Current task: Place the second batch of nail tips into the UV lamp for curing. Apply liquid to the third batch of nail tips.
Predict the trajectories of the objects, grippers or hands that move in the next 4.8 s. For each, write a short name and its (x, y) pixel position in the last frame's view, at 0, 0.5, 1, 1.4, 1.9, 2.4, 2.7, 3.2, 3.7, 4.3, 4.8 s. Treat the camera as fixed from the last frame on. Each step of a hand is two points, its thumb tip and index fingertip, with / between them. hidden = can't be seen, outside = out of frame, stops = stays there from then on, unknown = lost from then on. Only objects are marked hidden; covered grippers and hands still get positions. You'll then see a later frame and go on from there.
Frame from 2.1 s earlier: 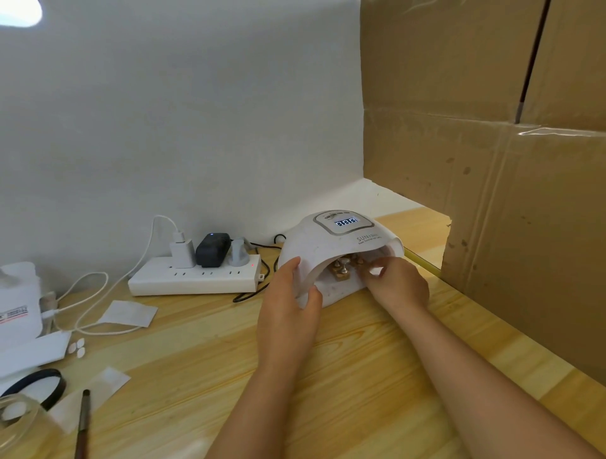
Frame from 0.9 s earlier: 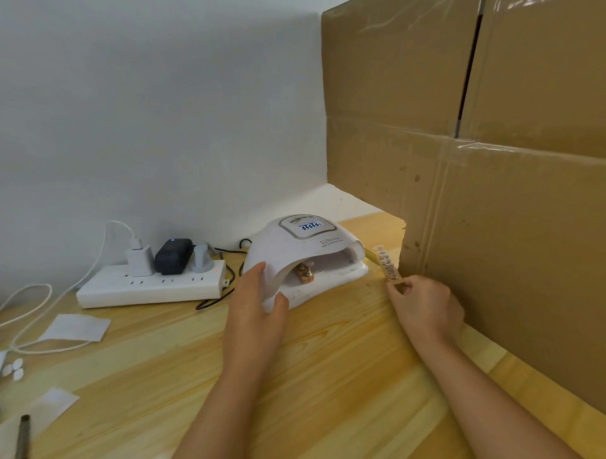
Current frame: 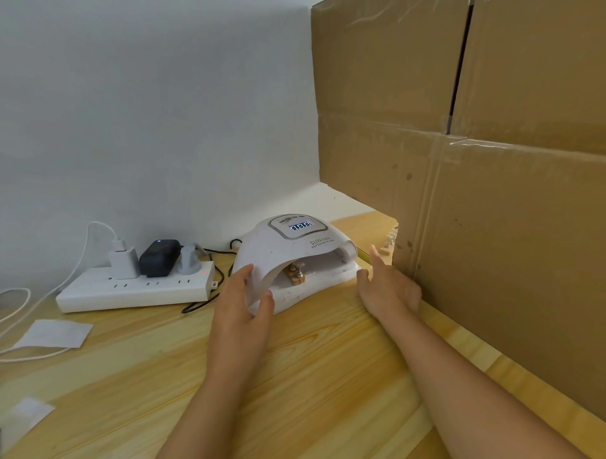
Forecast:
left hand: (267, 289)/(253, 259) (265, 290)/(253, 259) (265, 292)/(253, 259) (263, 297)/(254, 263) (261, 296)/(254, 260) (223, 280)/(215, 263) (75, 156)/(78, 109) unknown
right hand: (367, 260)/(372, 239) (358, 241)/(343, 227) (301, 212)/(284, 211) (301, 214)/(286, 214) (296, 195)/(296, 171) (224, 262)/(196, 272) (167, 279)/(132, 303) outside outside outside outside

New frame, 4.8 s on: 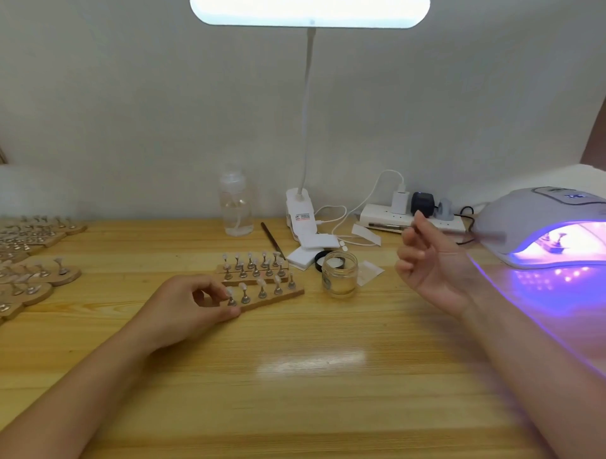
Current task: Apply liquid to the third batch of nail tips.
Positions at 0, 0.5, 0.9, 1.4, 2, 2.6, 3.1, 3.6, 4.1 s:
wooden nail tip stand: (263, 297) (343, 328) (350, 306) stops
brown-handled nail brush: (417, 233) (431, 243) (429, 231) (373, 223) (370, 228) (398, 222) (417, 211) (375, 254) (408, 310)
metal peg with nail tip: (232, 298) (308, 321) (319, 299) (318, 299) (317, 296) stops
left hand: (240, 311)/(230, 301) (319, 337)/(308, 322) (329, 313)/(323, 301) (329, 311)/(323, 297) (329, 308)/(322, 297) (324, 304)/(321, 304) (325, 304)/(324, 304) (322, 300)/(324, 303) (320, 299)/(327, 292)
right hand: (413, 212)/(414, 221) (429, 206)/(402, 234) (384, 208)/(394, 231) (330, 217)/(358, 238) (328, 222)/(355, 242) (365, 202)/(382, 229) (391, 181)/(401, 217) (335, 226)/(321, 236) (374, 267)/(350, 293)

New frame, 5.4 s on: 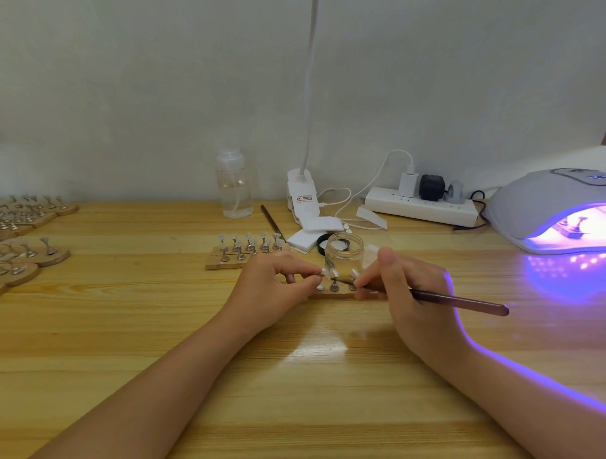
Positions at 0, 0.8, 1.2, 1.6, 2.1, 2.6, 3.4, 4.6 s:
brown-handled nail brush: (419, 295) (408, 293) (408, 291) (417, 293) (405, 293) (418, 298) (400, 294) (415, 295)
right hand: (380, 248)/(353, 279) (366, 250)/(345, 283) (371, 248)/(345, 282) (378, 248)/(351, 283) (361, 251)/(344, 278) (365, 256)/(351, 287) (357, 259)/(342, 279) (384, 248)/(350, 281)

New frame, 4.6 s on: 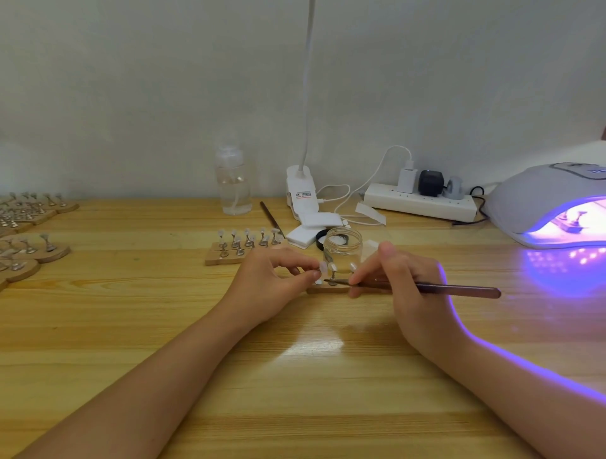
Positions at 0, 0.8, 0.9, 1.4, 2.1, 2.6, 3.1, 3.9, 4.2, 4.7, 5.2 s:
brown-handled nail brush: (413, 287) (409, 286) (400, 283) (413, 287) (414, 280) (406, 292) (402, 286) stops
right hand: (382, 240)/(347, 274) (382, 242)/(345, 274) (372, 240)/(339, 270) (374, 243)/(346, 280) (382, 237)/(349, 264) (369, 249)/(338, 281) (367, 245)/(338, 272) (364, 247)/(338, 273) (367, 246)/(340, 274) (360, 244)/(338, 273) (362, 249)/(337, 280)

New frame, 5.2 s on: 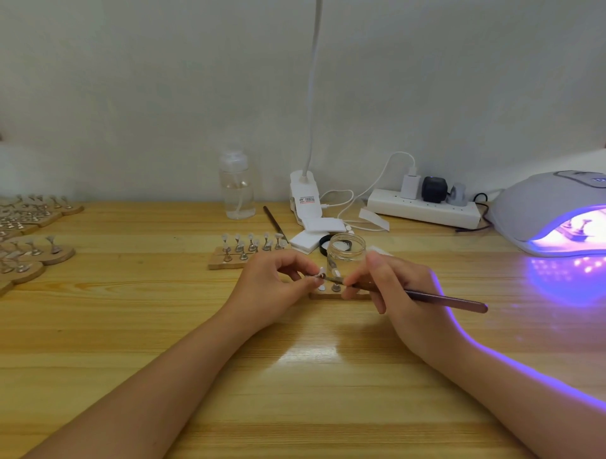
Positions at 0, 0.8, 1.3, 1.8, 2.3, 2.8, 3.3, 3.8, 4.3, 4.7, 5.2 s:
brown-handled nail brush: (403, 292) (391, 302) (395, 297) (393, 306) (402, 303) (406, 293) (403, 291) (395, 303) (396, 309) (394, 310) (400, 309)
right hand: (366, 255)/(341, 286) (344, 279)/(339, 278) (355, 266)/(347, 277) (346, 271)/(343, 285) (356, 264)/(345, 286) (366, 254)/(350, 273) (366, 255)/(352, 275) (351, 266)/(343, 284) (347, 272)/(341, 292) (345, 272)/(342, 291) (354, 269)/(347, 292)

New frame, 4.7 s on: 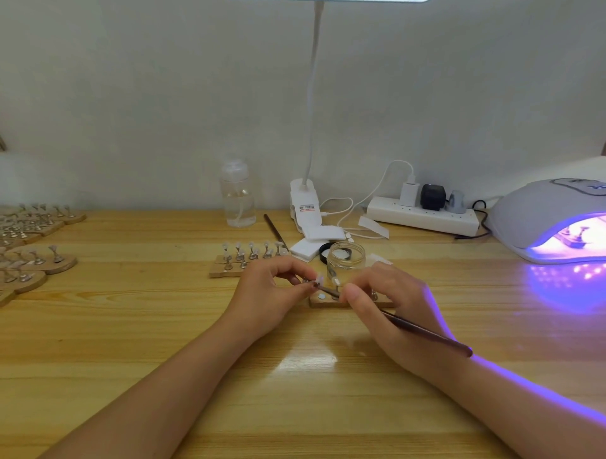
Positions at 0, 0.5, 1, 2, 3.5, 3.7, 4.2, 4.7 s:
brown-handled nail brush: (393, 319) (399, 318) (401, 313) (409, 307) (394, 305) (407, 309) (410, 309) (413, 303)
right hand: (345, 281)/(341, 300) (353, 278)/(346, 301) (358, 272)/(346, 294) (370, 264)/(351, 293) (355, 270)/(342, 284) (365, 267)/(353, 299) (370, 266)/(353, 302) (379, 261)/(356, 299)

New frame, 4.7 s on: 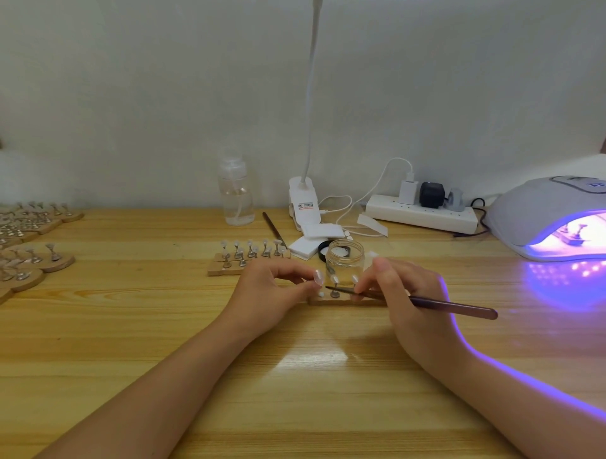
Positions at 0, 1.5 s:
brown-handled nail brush: (412, 301) (393, 199)
left hand: (321, 283)/(328, 277) (350, 290)/(344, 288)
right hand: (378, 258)/(355, 296) (347, 188)/(369, 216)

